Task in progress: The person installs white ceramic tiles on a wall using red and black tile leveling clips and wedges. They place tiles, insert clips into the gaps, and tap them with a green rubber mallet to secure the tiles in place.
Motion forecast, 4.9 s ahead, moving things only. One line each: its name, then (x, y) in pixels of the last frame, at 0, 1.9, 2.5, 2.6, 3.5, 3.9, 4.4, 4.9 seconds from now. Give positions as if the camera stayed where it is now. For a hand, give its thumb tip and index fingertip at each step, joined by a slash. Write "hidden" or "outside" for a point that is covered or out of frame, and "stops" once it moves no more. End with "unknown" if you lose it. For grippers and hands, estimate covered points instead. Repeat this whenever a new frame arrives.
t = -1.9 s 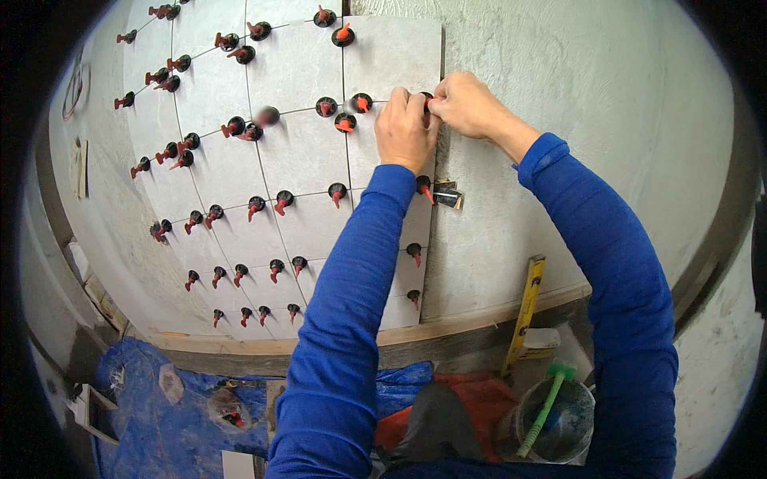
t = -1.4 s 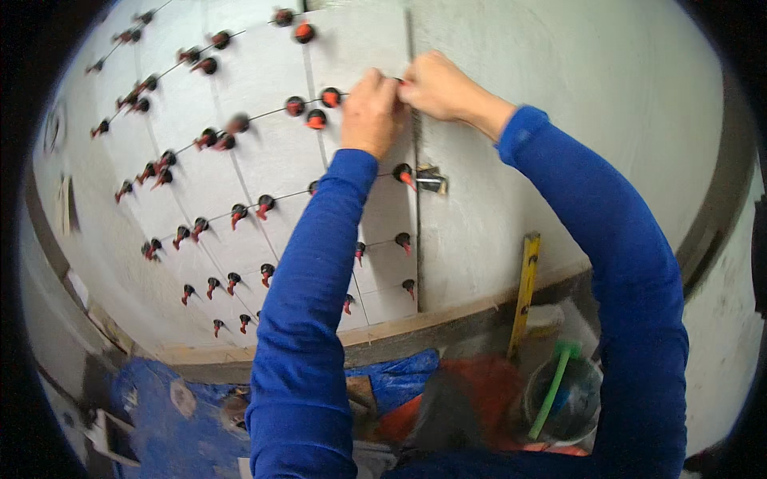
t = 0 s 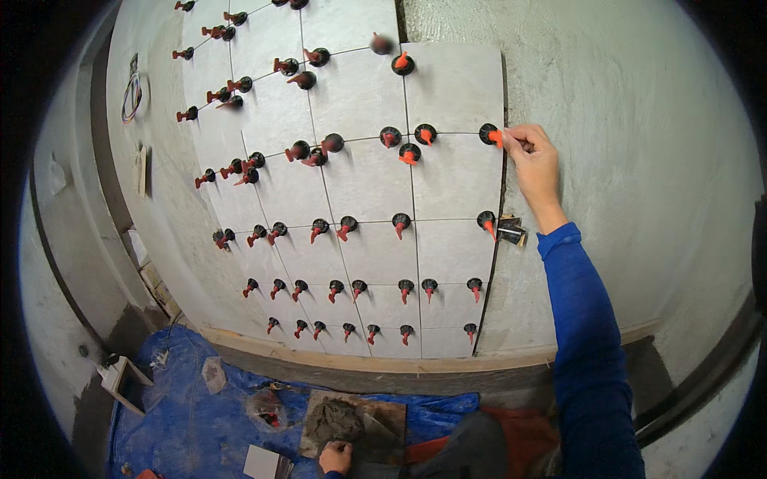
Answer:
left hand: (350, 446)/(345, 447) (366, 167)/(329, 139) (368, 163)/(339, 157) (372, 159)/(349, 155) (497, 102)/(456, 82) outside outside outside

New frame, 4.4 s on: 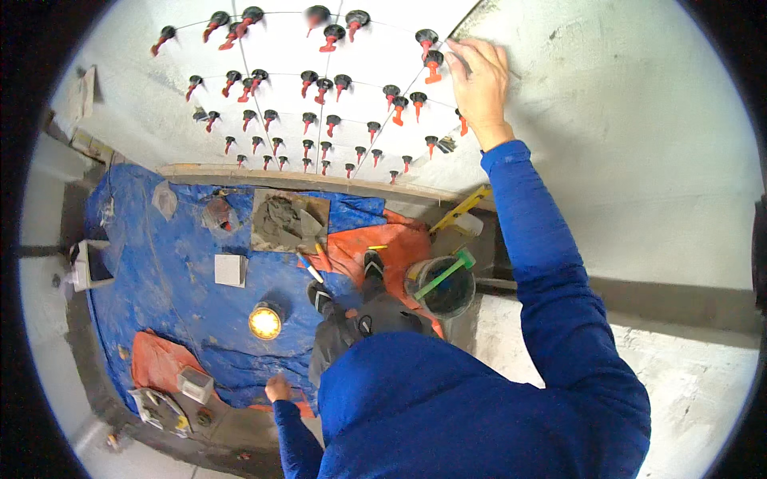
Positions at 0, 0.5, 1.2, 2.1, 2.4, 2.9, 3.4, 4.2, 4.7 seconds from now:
green rubber mallet: (447, 273) (447, 273) (447, 273) (447, 273) (448, 274) (450, 271) (530, 225) (550, 119) (538, 123)
left hand: (286, 378)/(283, 376) (343, 343)/(328, 339) (363, 335)/(344, 331) (362, 337)/(344, 332) (356, 340)/(337, 333) (349, 337)/(334, 326) (432, 182)/(435, 159) (443, 93)/(452, 50) (444, 93)/(451, 48)
right hand: (449, 55)/(449, 44) (455, 49)/(456, 45) (454, 47)/(456, 43) (479, 174)/(484, 166) (432, 280)/(452, 283) (439, 284)/(440, 286) (508, 244)/(517, 231) (534, 153)/(550, 116) (524, 152)/(538, 116)

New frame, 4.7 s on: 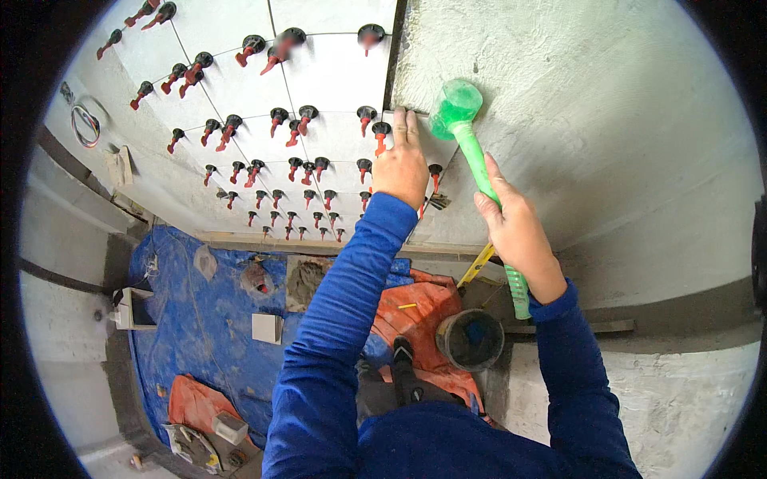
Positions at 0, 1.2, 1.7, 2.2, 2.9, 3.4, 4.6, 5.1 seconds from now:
green rubber mallet: (477, 165) (438, 155) (440, 150) (452, 140) (498, 170) (488, 168) (478, 295) (427, 321)
left hand: (407, 156)/(403, 112) (467, 152)/(444, 118) (473, 164)/(447, 127) (472, 158)/(447, 125) (408, 154)/(404, 112) (405, 150)/(402, 113) (395, 125)/(394, 118) (414, 115)/(398, 115)
right hand: (479, 197)/(488, 156) (449, 174)/(450, 133) (453, 171)/(456, 127) (456, 173)/(459, 123) (494, 192)/(503, 151) (478, 184)/(491, 138) (475, 310)/(487, 287) (422, 330)/(430, 316)

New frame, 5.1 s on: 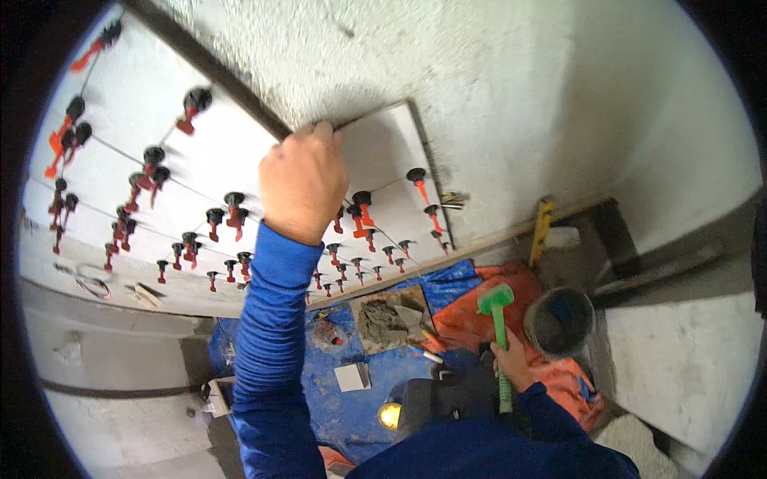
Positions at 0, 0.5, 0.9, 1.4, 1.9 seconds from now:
green rubber mallet: (500, 331) (480, 309) (478, 299) (480, 292) (484, 291)
left hand: (338, 133)/(323, 144) (323, 96)/(295, 104) (337, 75)/(299, 85) (309, 320)/(291, 242) (385, 304)/(397, 309)
right hand: (494, 345)/(501, 325) (476, 318)/(479, 304) (474, 310)/(476, 297) (476, 299)/(480, 282) (479, 298)/(483, 283)

